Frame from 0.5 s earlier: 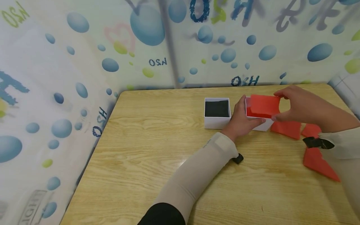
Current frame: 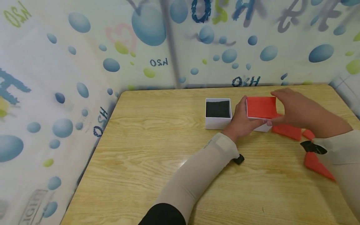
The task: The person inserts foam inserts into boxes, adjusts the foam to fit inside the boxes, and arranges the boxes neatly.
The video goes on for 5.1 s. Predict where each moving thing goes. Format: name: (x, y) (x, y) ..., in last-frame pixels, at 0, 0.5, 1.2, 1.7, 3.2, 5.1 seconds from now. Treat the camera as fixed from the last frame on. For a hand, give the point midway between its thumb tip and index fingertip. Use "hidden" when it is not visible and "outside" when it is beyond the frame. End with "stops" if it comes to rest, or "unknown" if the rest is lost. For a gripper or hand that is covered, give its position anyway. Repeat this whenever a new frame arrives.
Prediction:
red foam insert: (287, 130) (287, 130) (287, 130) (291, 123) (259, 108) (262, 109)
red foam insert: (319, 164) (319, 164) (319, 164) (319, 164) hidden (326, 145)
right hand: (267, 110) (254, 127) (290, 125) (293, 125) (254, 123) (326, 147)

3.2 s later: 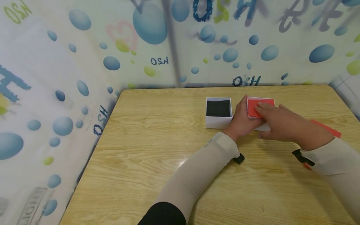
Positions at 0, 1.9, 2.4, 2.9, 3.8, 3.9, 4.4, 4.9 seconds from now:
red foam insert: hidden (325, 144) (323, 136) (321, 128) (265, 105) stops
red foam insert: (326, 129) (326, 129) (326, 129) (316, 132) (260, 110) (261, 110) hidden hidden
right hand: (255, 123) (326, 147) unknown

